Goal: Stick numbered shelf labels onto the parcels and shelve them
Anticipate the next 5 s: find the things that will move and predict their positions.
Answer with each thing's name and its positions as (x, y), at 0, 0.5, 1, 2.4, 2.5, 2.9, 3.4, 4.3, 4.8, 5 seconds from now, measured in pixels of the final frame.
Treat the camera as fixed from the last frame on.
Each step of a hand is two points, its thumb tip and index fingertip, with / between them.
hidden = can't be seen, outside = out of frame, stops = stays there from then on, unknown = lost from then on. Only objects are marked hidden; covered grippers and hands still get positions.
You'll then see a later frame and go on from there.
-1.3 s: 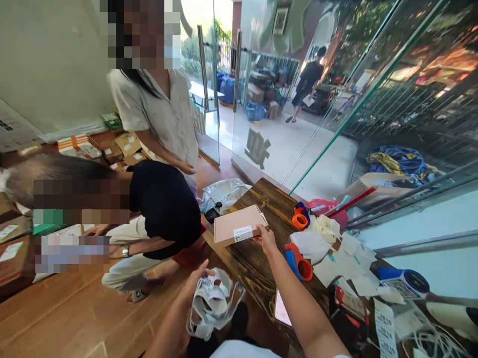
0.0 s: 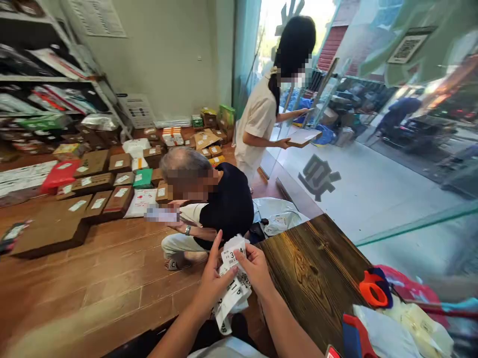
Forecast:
strip of numbered labels: (233, 283) (75, 345) outside outside outside outside outside outside outside outside
white label numbered 3024: (193, 248) (91, 261) outside hidden hidden hidden hidden hidden hidden hidden
left hand: (236, 263)/(219, 232) (76, 327)/(53, 293) outside outside outside outside outside outside unknown
right hand: (235, 250)/(231, 250) (56, 314)/(72, 314) outside outside outside outside outside outside outside unknown

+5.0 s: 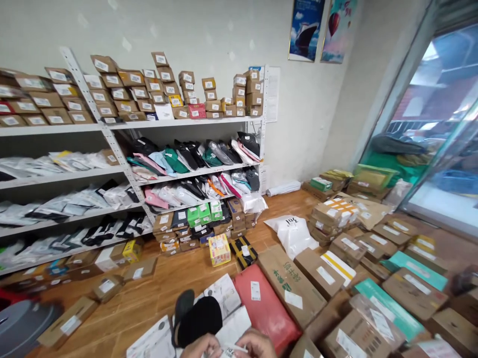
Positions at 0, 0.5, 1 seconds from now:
strip of numbered labels: (213, 336) (202, 256) (167, 206)

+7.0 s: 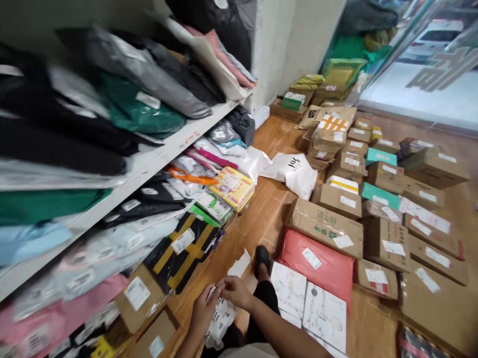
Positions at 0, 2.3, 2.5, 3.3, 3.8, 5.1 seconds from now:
strip of numbered labels: (222, 313) hidden hidden (191, 268) outside hidden
black parcel with yellow tape: (181, 247) (256, 173) (259, 176) (194, 232) stops
right hand: (214, 295)/(216, 292) (278, 166)/(278, 164) (279, 166)/(280, 166) (197, 210)/(200, 208) outside unknown

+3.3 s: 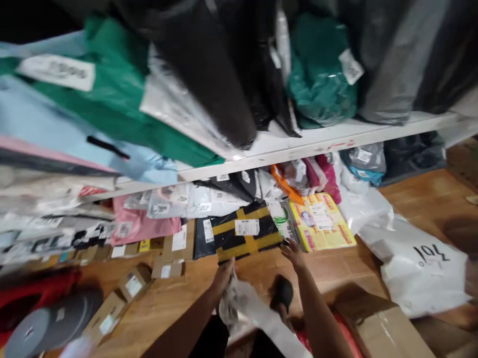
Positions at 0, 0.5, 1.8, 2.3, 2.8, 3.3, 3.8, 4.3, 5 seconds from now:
strip of numbered labels: (243, 306) outside hidden outside outside outside outside outside outside
left hand: (235, 253)/(236, 263) outside unknown
right hand: (283, 235)/(284, 231) outside unknown

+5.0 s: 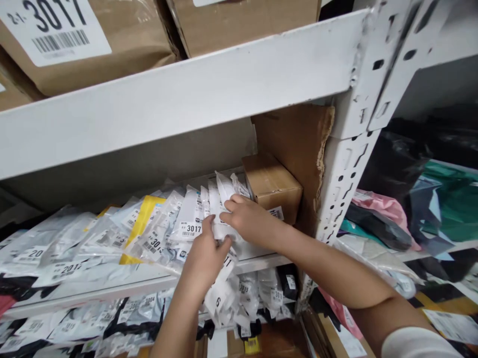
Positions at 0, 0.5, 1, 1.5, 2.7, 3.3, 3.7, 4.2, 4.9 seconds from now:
strip of numbered labels: (222, 291) (225, 281) (224, 284) (223, 287) (216, 319) (214, 308) (215, 303) (204, 309) (205, 307)
white label numbered 3024: hidden (236, 250) (236, 252) (234, 256) (216, 277) (216, 241) (217, 247) (213, 247) (219, 251)
small white mailer bag: (223, 207) (228, 204) (226, 208) (226, 207) (221, 222) stops
left hand: (226, 236)/(213, 217) (234, 235)/(216, 214) (234, 235)/(226, 219) (231, 239)/(222, 223) (212, 276)/(209, 255) (216, 241)/(215, 250) (217, 241)/(213, 251) (214, 255)/(208, 234) (216, 240)/(215, 254)
right hand: (230, 223)/(227, 223) (235, 213)/(234, 214) (247, 211)/(247, 214) (249, 209)/(248, 212) (227, 270)/(223, 270) (229, 240)/(221, 236) (229, 253)/(218, 240) (222, 262)/(214, 250) (223, 258)/(218, 244)

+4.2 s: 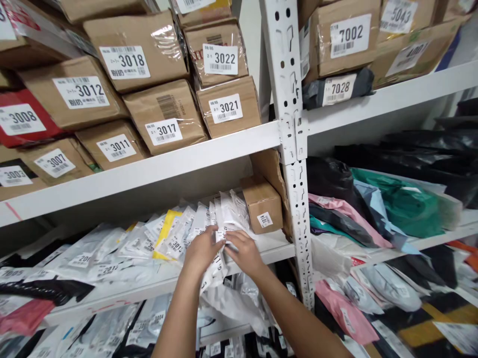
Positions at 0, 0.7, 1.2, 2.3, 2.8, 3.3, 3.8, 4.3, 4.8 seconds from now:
strip of numbered labels: (217, 275) (217, 273) (228, 298) (239, 298) (214, 272) (214, 268) (214, 274) (227, 276) (236, 275)
white label numbered 3025: hidden hidden hidden (240, 249) (235, 214) (227, 222) (228, 223) (230, 219) (230, 219)
small white mailer bag: (226, 212) (226, 212) (226, 212) (226, 212) (219, 213) (214, 211) stops
left hand: (222, 241)/(218, 230) (223, 230)/(222, 242) (221, 239)/(222, 246) (235, 251)/(230, 248) (222, 218)/(220, 230) (222, 223)/(218, 230) (221, 223)/(214, 234) (231, 239)/(228, 235) (240, 233)/(232, 248)
right hand: (227, 245)/(222, 237) (228, 243)/(225, 234) (235, 245)/(227, 236) (242, 251)/(243, 245) (242, 216)/(238, 214) (232, 221)/(229, 222) (233, 225)/(232, 212) (237, 238)/(237, 234) (248, 236)/(248, 237)

